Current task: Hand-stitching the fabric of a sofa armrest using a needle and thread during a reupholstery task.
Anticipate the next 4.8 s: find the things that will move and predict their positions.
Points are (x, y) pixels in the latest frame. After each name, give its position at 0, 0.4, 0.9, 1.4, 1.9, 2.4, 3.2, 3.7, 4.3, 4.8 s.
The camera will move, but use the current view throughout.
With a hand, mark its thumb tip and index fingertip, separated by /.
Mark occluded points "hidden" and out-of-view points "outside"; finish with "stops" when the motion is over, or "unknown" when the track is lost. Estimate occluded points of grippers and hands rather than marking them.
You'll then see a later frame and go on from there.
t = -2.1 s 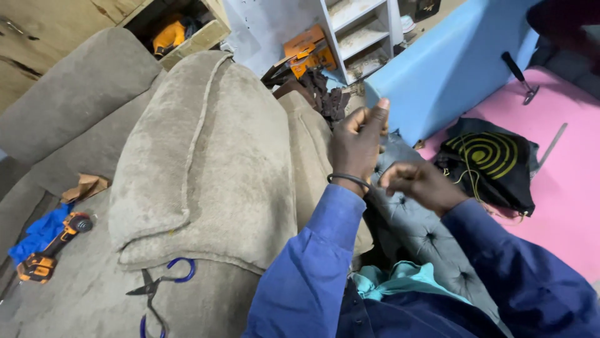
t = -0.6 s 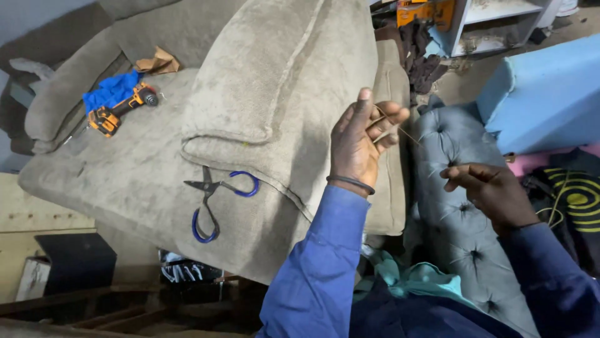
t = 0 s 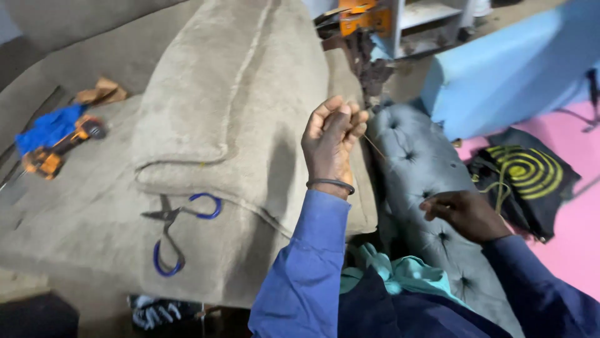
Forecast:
curved needle with thread: (377, 150) (431, 158) (424, 194) (415, 211) (377, 215) (372, 219) (351, 197) (324, 177) (337, 166) (307, 159)
left hand: (346, 110)/(341, 104) (417, 169)/(418, 165) (409, 205)/(416, 190) (406, 212)/(409, 206) (370, 216)/(376, 214) (360, 221)/(366, 221) (345, 205)/(348, 205) (322, 174)/(322, 169) (341, 182)/(347, 184) (296, 161)/(299, 162)
right hand: (427, 207)/(424, 216) (434, 178)/(438, 161) (442, 192)/(433, 188) (420, 219)/(420, 214) (385, 224)/(385, 216) (380, 223)/(381, 217) (357, 201)/(359, 201) (330, 184)/(328, 181) (341, 170)/(342, 177) (312, 156)/(316, 168)

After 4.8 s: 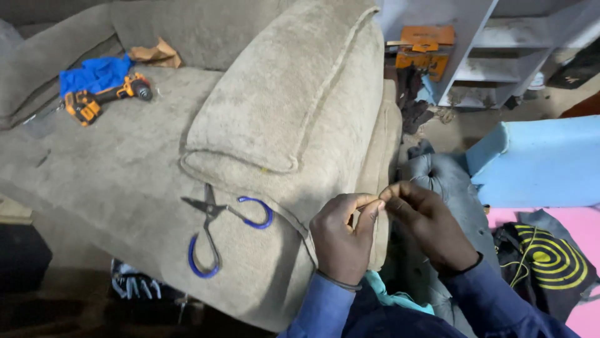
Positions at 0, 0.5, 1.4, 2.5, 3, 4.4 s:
curved needle with thread: (382, 199) (370, 168) (393, 134) (350, 145) (340, 159) (336, 136)
left hand: (377, 201)/(377, 201) (354, 181)/(355, 184) (377, 144)/(379, 146) (349, 161)/(350, 163) (332, 149)/(329, 156) (328, 139)/(325, 144)
right hand: (383, 196)/(382, 208) (351, 186)/(352, 184) (400, 133)/(398, 138) (350, 144)/(351, 151) (343, 162)/(348, 172) (366, 129)/(358, 132)

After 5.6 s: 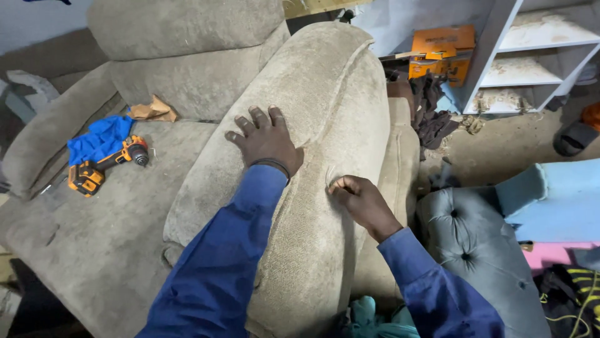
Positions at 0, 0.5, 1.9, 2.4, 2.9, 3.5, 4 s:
curved needle with thread: (328, 180) (319, 178) (357, 100) (356, 81) (368, 66) stops
left hand: (306, 150)/(271, 110) (313, 154)/(270, 109) (343, 86)/(343, 69) (349, 75)/(346, 51) (371, 44)/(350, 24) (365, 45)/(349, 30) (369, 39)/(357, 30)
right hand: (333, 190)/(329, 194) (320, 186)/(320, 191) (356, 103)/(357, 111) (359, 82)/(359, 88) (368, 69)/(367, 73) (368, 59)/(368, 61) (372, 62)/(373, 61)

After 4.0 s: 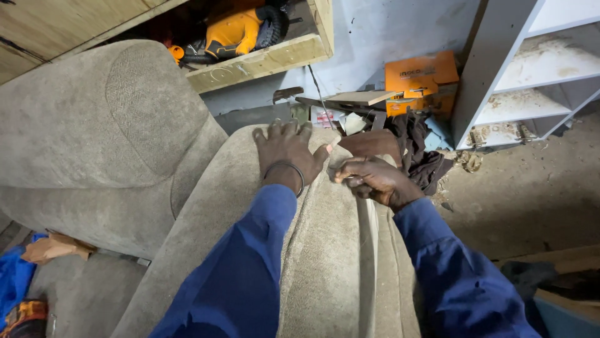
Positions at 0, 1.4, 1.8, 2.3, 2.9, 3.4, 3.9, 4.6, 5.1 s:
curved needle with thread: (333, 176) (332, 170) (330, 170) (327, 168) (330, 167) (337, 165) (333, 166) (326, 158) (330, 146)
right hand: (337, 176)/(338, 175) (337, 178)/(333, 175) (334, 179)/(331, 178) (333, 179)/(332, 176) (336, 174)/(334, 173) (343, 166)/(340, 171) (339, 171)/(341, 175) (335, 167)/(332, 167) (329, 152)/(330, 143)

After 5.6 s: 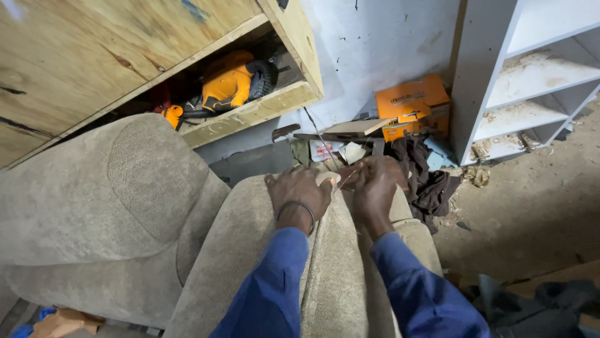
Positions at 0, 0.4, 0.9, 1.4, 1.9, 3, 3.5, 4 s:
curved needle with thread: (347, 177) (362, 175) (445, 298) outside (576, 314) (348, 192) (407, 176) (464, 215)
left hand: (329, 181)/(317, 174) (330, 183)/(318, 176) (336, 181)/(319, 173) (341, 222)/(343, 208) (373, 253)/(376, 244) (327, 259)/(314, 226) (316, 207)/(291, 179) (316, 206)/(292, 177)
right hand: (360, 167)/(358, 165) (372, 170)/(365, 166) (479, 293)/(469, 294) outside (594, 327)/(572, 324) (354, 207)/(355, 199) (429, 177)/(424, 175) (490, 221)/(494, 229)

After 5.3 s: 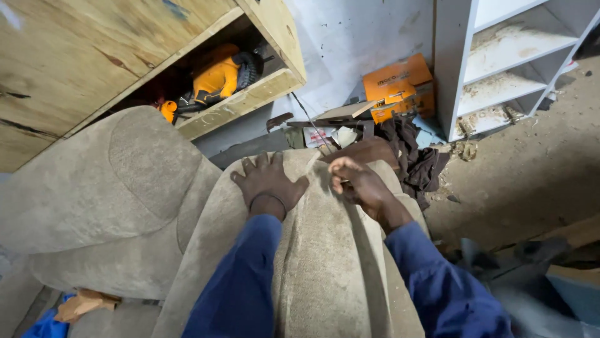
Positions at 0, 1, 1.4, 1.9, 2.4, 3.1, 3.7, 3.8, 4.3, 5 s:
curved needle with thread: (331, 171) (321, 170) (318, 172) (322, 171) (325, 169) (320, 170) stops
right hand: (336, 169)/(330, 169) (323, 170)/(322, 174) (320, 171)/(323, 175) (328, 170)/(324, 172) (330, 171)/(327, 173) (325, 173)/(321, 175) (327, 173)/(318, 171) (328, 174)/(319, 172) (324, 170)/(317, 169) (324, 170)/(317, 171)

